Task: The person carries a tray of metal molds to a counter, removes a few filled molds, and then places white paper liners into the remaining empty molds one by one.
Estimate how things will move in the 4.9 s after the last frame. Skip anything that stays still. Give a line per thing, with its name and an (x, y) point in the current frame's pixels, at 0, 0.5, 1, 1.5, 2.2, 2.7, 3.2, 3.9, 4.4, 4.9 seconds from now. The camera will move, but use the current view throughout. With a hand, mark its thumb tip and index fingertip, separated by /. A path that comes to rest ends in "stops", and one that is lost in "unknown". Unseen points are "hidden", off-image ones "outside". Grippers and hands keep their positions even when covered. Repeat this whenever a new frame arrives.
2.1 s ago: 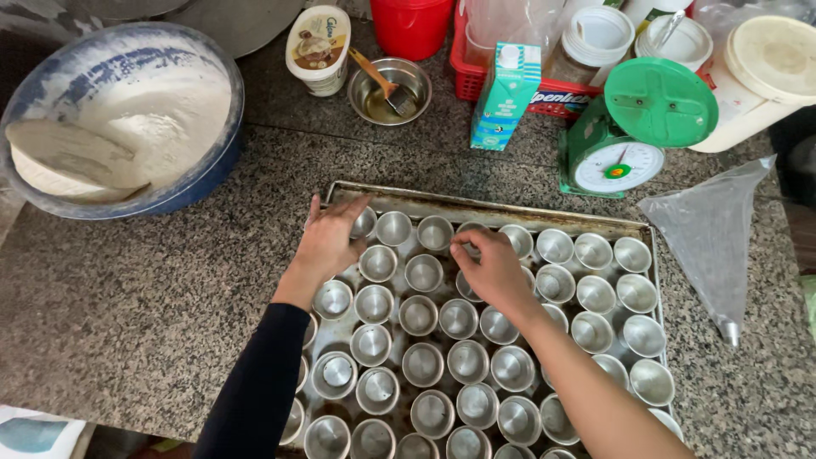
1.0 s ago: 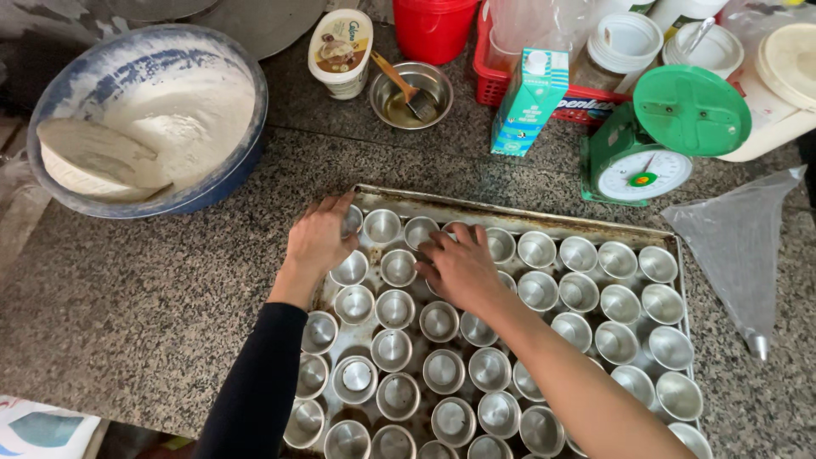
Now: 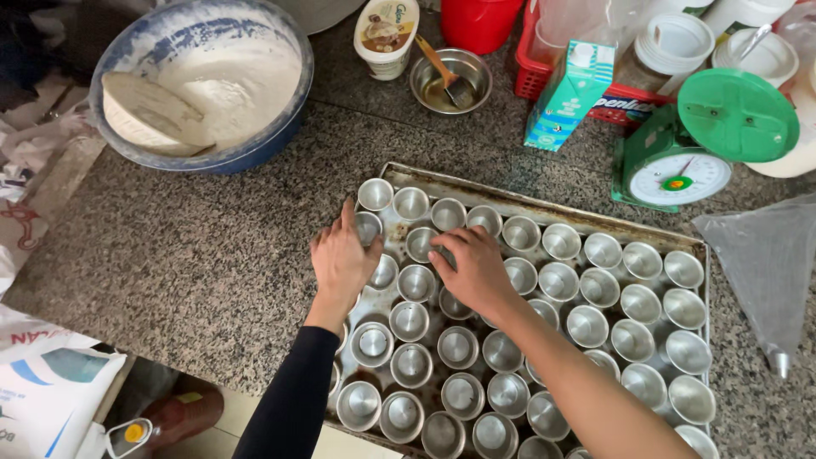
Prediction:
small round metal mold: (380, 270) (375, 268) (347, 258) (344, 255) (352, 264) stops
small round metal mold: (316, 379) (316, 379) (316, 379) hidden hidden (314, 373) (306, 377) (305, 387) (305, 394) (305, 394)
left hand: (379, 241)/(343, 198) (349, 296)/(316, 250) (352, 309)/(320, 254) (352, 311)/(316, 258) (344, 344)/(304, 295) (318, 366)/(277, 316) (324, 400)/(285, 342) (362, 343)/(348, 311) (533, 302)/(533, 293) (581, 314)/(584, 310)
right hand: (431, 256)/(436, 245) (396, 283)/(391, 251) (358, 280)/(367, 252) (347, 272)/(367, 254) (357, 304)/(364, 287) (362, 300)/(367, 289) (350, 317)/(356, 307) (452, 273)/(456, 265) (661, 318)/(661, 312) (640, 327)/(638, 312)

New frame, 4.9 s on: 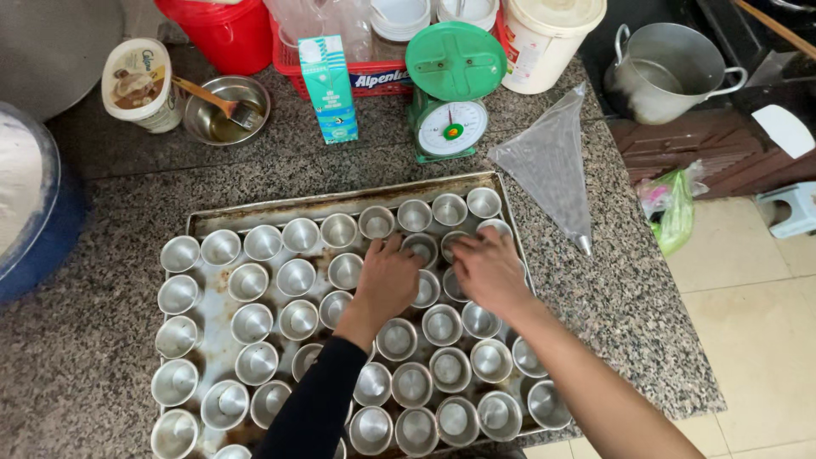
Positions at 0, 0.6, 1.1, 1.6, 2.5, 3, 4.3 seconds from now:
left hand: (413, 273)/(416, 267) (413, 270)/(413, 261) (411, 273)/(412, 263) (393, 268)/(399, 245) (377, 286)/(372, 279) (319, 287)/(325, 270) (282, 296)/(282, 284)
right hand: (457, 263)/(453, 250) (448, 264)/(447, 254) (445, 251)/(442, 241) (439, 252)/(429, 239) (421, 257)/(412, 243) (399, 260)/(389, 247) (333, 295)/(327, 284)

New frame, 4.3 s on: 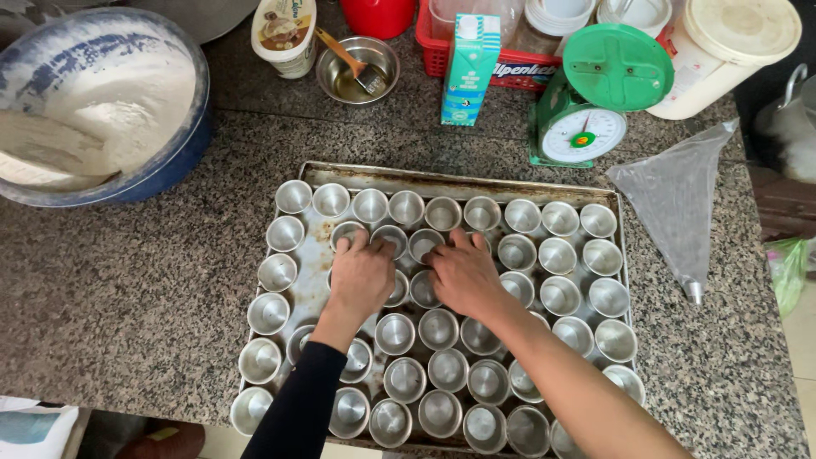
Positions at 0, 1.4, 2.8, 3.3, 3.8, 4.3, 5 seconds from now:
small round metal mold: (269, 312) (269, 312) (269, 312) (269, 312) (273, 298) (281, 297) (285, 295)
left hand: (388, 262)/(390, 251) (328, 264)/(334, 236) (334, 309)/(336, 293) (271, 327)/(270, 310) (261, 295)/(264, 281) (271, 302)/(274, 286) (308, 365)/(307, 323)
right hand: (436, 275)/(430, 262) (394, 261)/(392, 248) (406, 289)/(402, 274) (378, 275)/(378, 262) (349, 280)/(346, 256) (354, 286)/(356, 261) (364, 307)/(376, 294)

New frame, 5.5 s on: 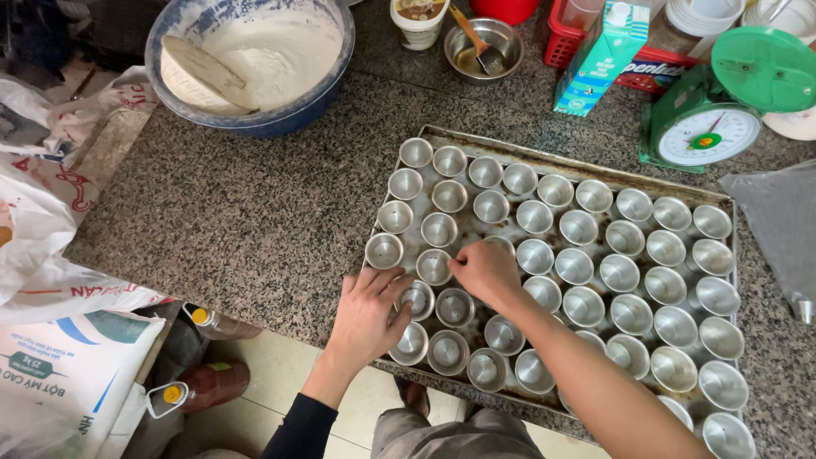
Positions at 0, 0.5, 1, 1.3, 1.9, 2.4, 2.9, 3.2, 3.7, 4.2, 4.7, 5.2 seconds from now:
small round metal mold: (408, 343) (408, 343) (408, 343) (408, 343) (407, 343) (405, 349) (408, 363) stops
small round metal mold: (447, 352) (447, 352) (447, 352) (447, 352) (447, 352) (450, 361) (454, 365) (453, 374) stops
small round metal mold: (487, 370) (487, 370) (487, 370) (487, 370) (487, 370) (487, 370) (496, 379) (497, 384) stops
left hand: (407, 308)/(412, 275) (412, 305)/(414, 283) (411, 324)/(419, 309) (404, 369)/(405, 357) (417, 382)/(421, 357) (461, 401)/(456, 385) (515, 422)/(510, 403) (566, 433)/(563, 413) (600, 457)/(594, 439) (605, 456)/(589, 439) outside/(632, 451) outside
right hand: (447, 262)/(459, 264) (439, 259)/(448, 262) (442, 259)/(456, 270) (442, 264)/(456, 268) (467, 315)/(485, 319) (511, 310)/(523, 310) (578, 324)/(582, 321) (605, 346)/(608, 342) (642, 399)/(641, 392) (719, 436)/(727, 422) outside/(750, 427) (791, 427)/(789, 413)

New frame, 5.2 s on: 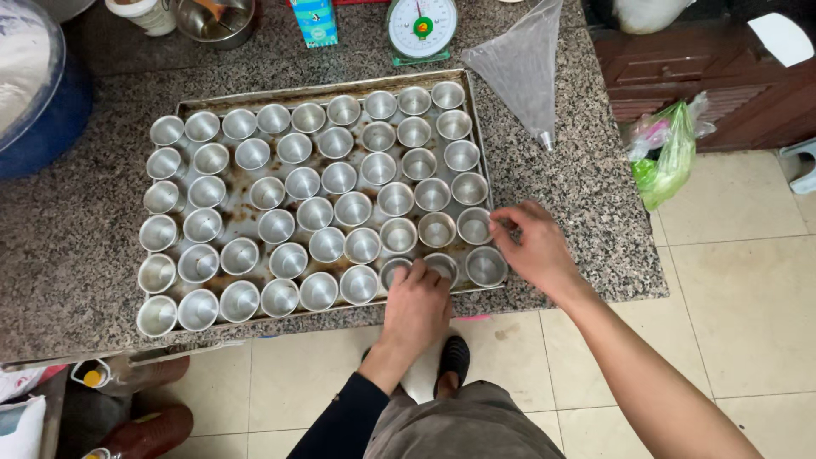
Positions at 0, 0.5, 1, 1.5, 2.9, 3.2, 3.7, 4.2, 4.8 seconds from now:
left hand: (446, 299)/(442, 292) (423, 304)/(413, 279) (423, 309)/(421, 290) (374, 308)/(373, 285) (449, 238)/(445, 233) (315, 195)/(316, 177) (266, 201)/(260, 204) (248, 199)/(238, 193) (311, 203)/(307, 191)
right hand: (492, 226)/(494, 217) (476, 246)/(479, 230) (449, 303)/(440, 251) (446, 302)/(441, 243) (479, 178)/(482, 169) (411, 171)/(410, 160) (290, 188)/(291, 180) (271, 198)/(292, 202) (352, 164)/(353, 158)

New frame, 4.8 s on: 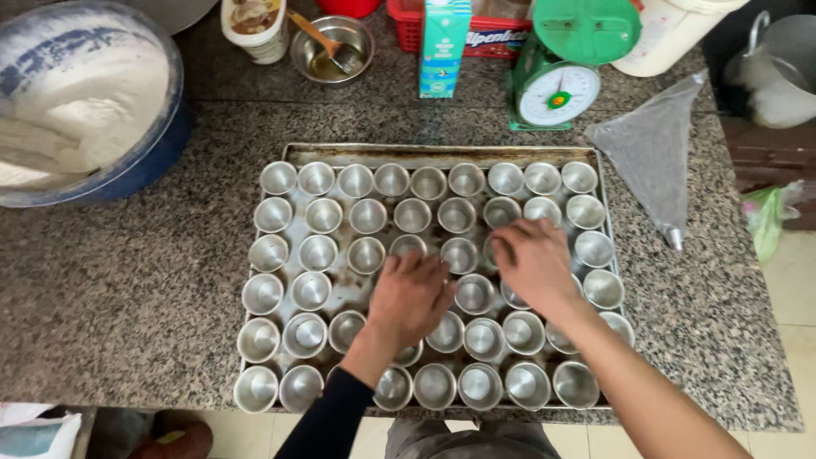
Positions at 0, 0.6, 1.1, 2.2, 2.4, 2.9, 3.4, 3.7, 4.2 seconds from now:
left hand: (454, 286)/(445, 268) (490, 274)/(466, 269) (537, 267)/(510, 269) (600, 338)/(591, 329) (595, 363)/(578, 356) (624, 322)/(606, 302) (600, 314)/(569, 312) (551, 305)/(538, 288) (463, 312)/(458, 295)
right hand: (495, 244)/(494, 236) (552, 245)/(550, 239) (595, 247)/(591, 241) (637, 251)/(633, 243) (636, 253)/(631, 247) (636, 258)/(629, 254) (634, 260)/(627, 255) (627, 257)/(620, 253) (535, 275)/(526, 268)

